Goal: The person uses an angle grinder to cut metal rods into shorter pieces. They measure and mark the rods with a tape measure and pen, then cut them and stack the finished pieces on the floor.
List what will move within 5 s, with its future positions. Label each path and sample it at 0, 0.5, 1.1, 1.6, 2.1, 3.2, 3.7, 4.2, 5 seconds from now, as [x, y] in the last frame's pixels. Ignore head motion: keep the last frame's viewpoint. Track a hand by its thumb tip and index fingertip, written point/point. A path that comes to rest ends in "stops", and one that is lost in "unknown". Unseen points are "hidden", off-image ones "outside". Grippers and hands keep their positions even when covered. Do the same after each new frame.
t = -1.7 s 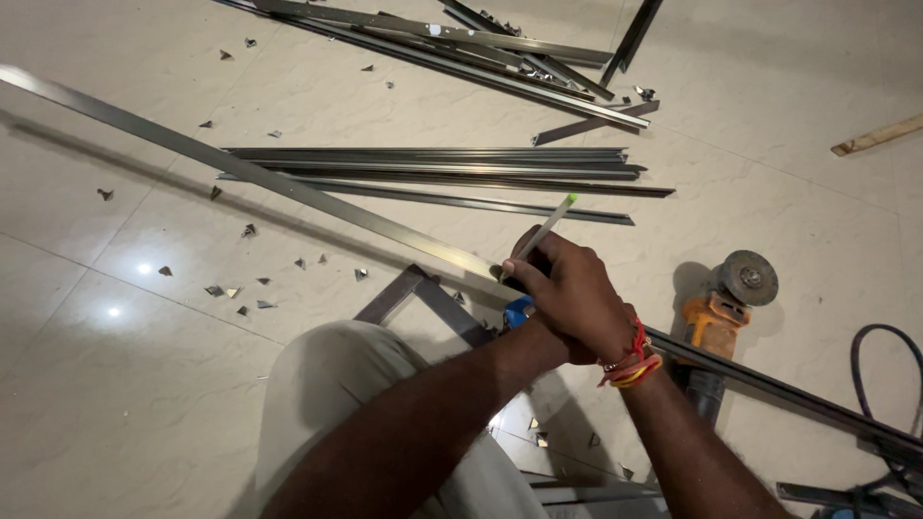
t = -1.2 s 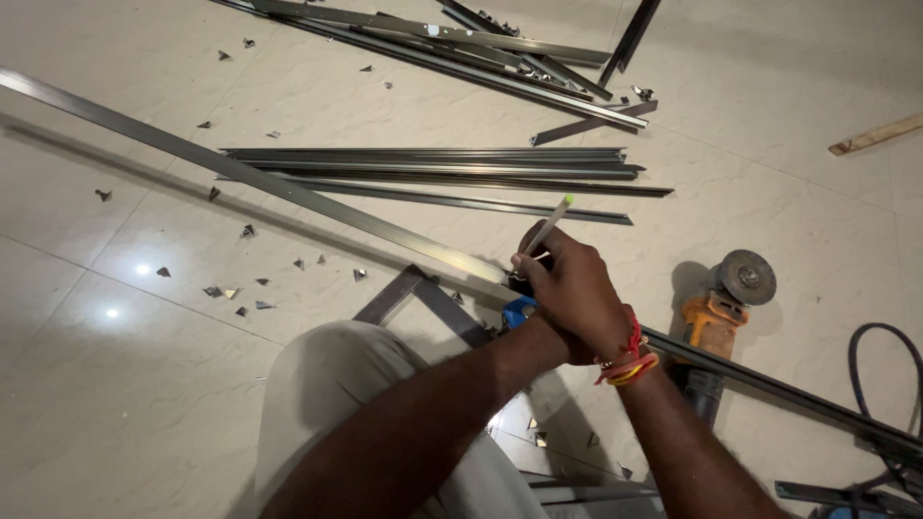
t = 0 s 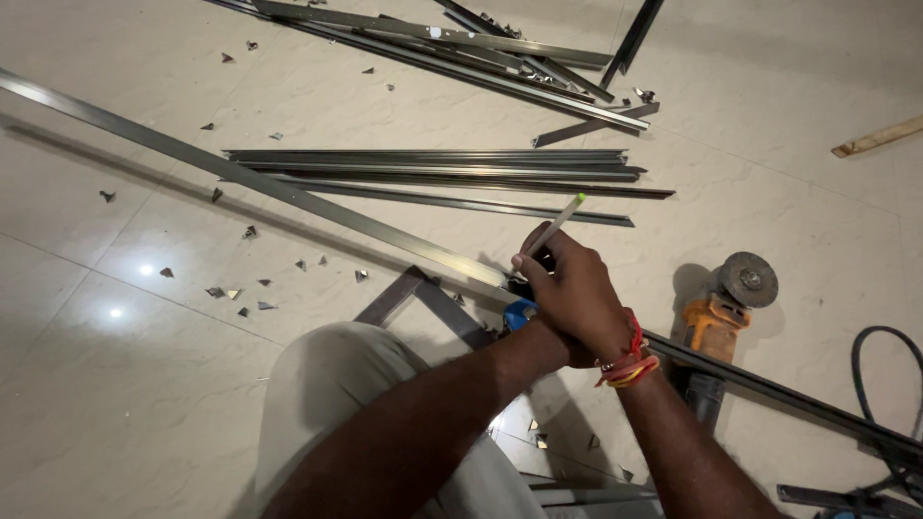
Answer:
white pen with green cap: [549, 231] [555, 229] [652, 226] [705, 353] [745, 354] [680, 313] [646, 217] [572, 234] [824, 306]
long metal strip: [461, 265] [461, 265] [464, 257] [452, 266] [444, 281] hidden hidden [672, 1] [555, 217]
short mitred metal strip: [736, 372] [734, 374] [736, 369] [717, 336] [726, 356] [718, 308] [681, 213] [593, 241] [556, 231]
left hand: [618, 274]/[644, 290] [627, 279]/[649, 294] [610, 329]/[617, 314] [587, 316]/[573, 301] [500, 314]/[508, 272] unknown
right hand: [517, 260]/[526, 256] [520, 257]/[530, 254] [584, 239]/[582, 239] [676, 337]/[648, 352] [694, 336]/[685, 339] [644, 323]/[635, 334] [620, 230]/[612, 253] [547, 241]/[541, 270] [788, 275]/[758, 283]

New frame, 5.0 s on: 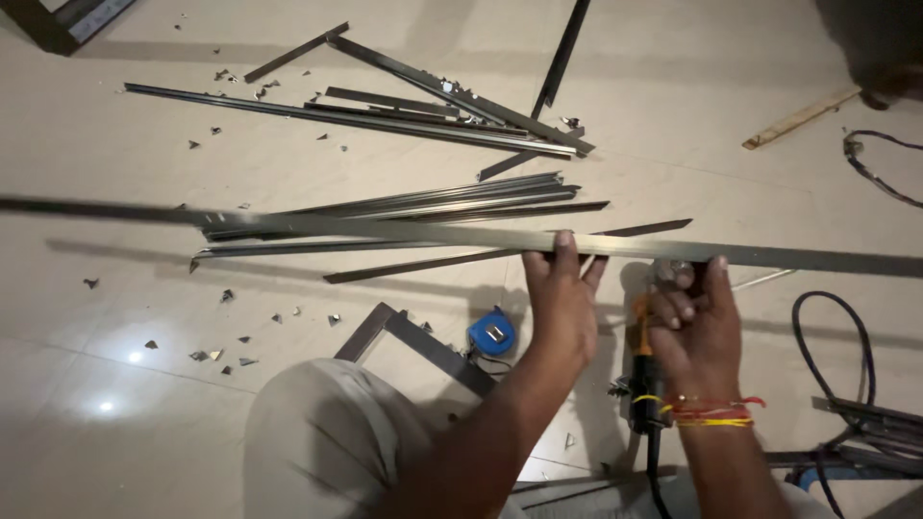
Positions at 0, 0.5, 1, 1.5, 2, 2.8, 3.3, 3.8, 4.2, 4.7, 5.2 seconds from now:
white pen with green cap: [753, 281] [789, 298] [799, 269] [698, 347] [693, 349] [680, 357] stops
orange and black angle grinder: [646, 340] [646, 340] [646, 340] [646, 340] [665, 332] [767, 328] [743, 336] [727, 348] [720, 348] [700, 357] [633, 367]
long metal strip: [505, 239] [507, 259] [516, 273] [501, 275] [497, 290] [496, 322] [489, 324] [489, 324] [489, 324] [490, 322] [482, 329]
left hand: [563, 238]/[547, 224] [604, 328]/[603, 327] [529, 285]/[523, 264] [507, 285]/[497, 272] [505, 297]/[500, 288] [514, 330]/[508, 302] [668, 492]/[686, 400] [660, 495]/[697, 405] [583, 396]/[581, 325] [513, 325]/[505, 317] [516, 333]/[511, 321]
right hand: [724, 260]/[700, 271] [742, 276]/[736, 290] [765, 277]/[737, 283] [701, 361]/[710, 363] [631, 347]/[633, 357] [774, 344]/[727, 327] [745, 341]/[687, 330] [720, 345]/[667, 332] [713, 337]/[670, 340] [659, 354]/[663, 348] [603, 373]/[624, 366]

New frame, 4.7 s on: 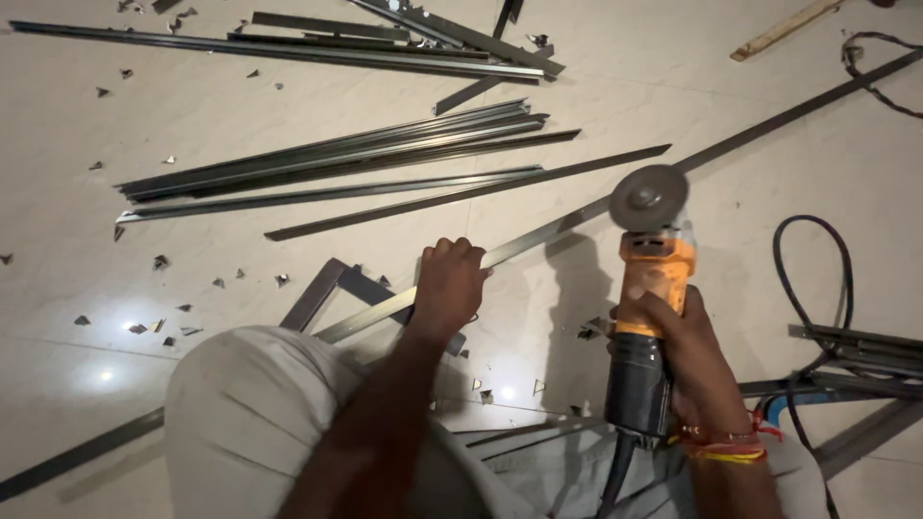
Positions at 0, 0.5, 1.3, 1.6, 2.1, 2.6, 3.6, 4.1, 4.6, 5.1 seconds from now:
orange and black angle grinder: [652, 300] [602, 315] [591, 328] [591, 328] [587, 327] [586, 327] [593, 325] [588, 326] stops
long metal strip: [461, 270] [452, 278] [459, 281] [458, 280] [454, 284] [454, 285] stops
right hand: [635, 292]/[640, 285] [579, 314]/[601, 305] [565, 324]/[590, 312] [563, 321]/[590, 310] [560, 318]/[586, 309] [557, 319]/[585, 311] [568, 318]/[592, 307] [562, 319]/[587, 311] stops

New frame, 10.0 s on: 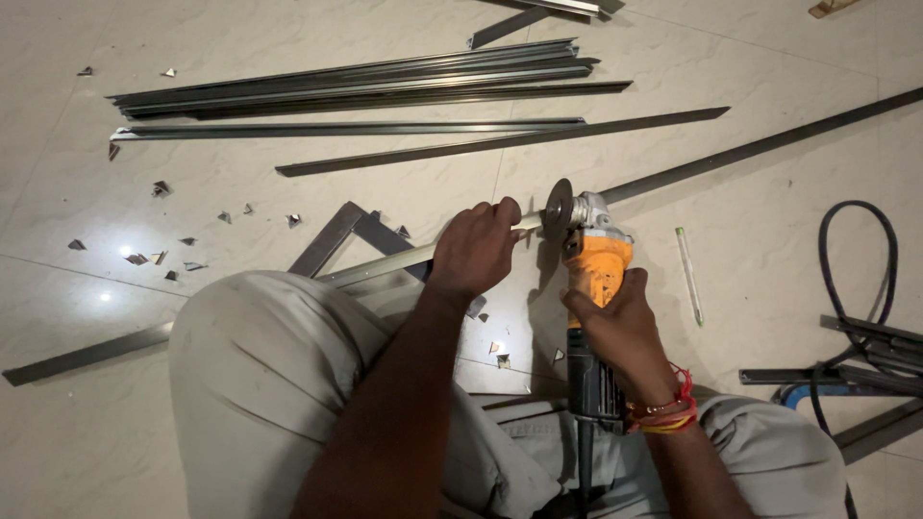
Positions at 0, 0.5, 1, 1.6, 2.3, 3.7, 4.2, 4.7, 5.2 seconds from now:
orange and black angle grinder: [596, 297] [617, 287] [619, 290] [612, 300] [608, 302] [640, 292] [607, 293] [600, 297] [594, 296]
long metal strip: [461, 242] [459, 239] [465, 231] [459, 237] [459, 238] [318, 272] [310, 269] [302, 264] [298, 265]
left hand: [519, 234]/[511, 220] [520, 231]/[510, 214] [514, 218]/[512, 215] [516, 215]/[519, 217] [521, 212]/[513, 221] [523, 223]/[521, 209] [495, 233]/[482, 200] [493, 230]/[493, 224] [495, 229]/[495, 229]
right hand: [568, 291]/[607, 284] [591, 281]/[622, 276] [592, 283]/[622, 276] [583, 295]/[619, 286] [581, 297]/[613, 287] [621, 285]/[632, 280] [597, 279]/[598, 285] [586, 282]/[581, 290] [579, 284]/[581, 287]

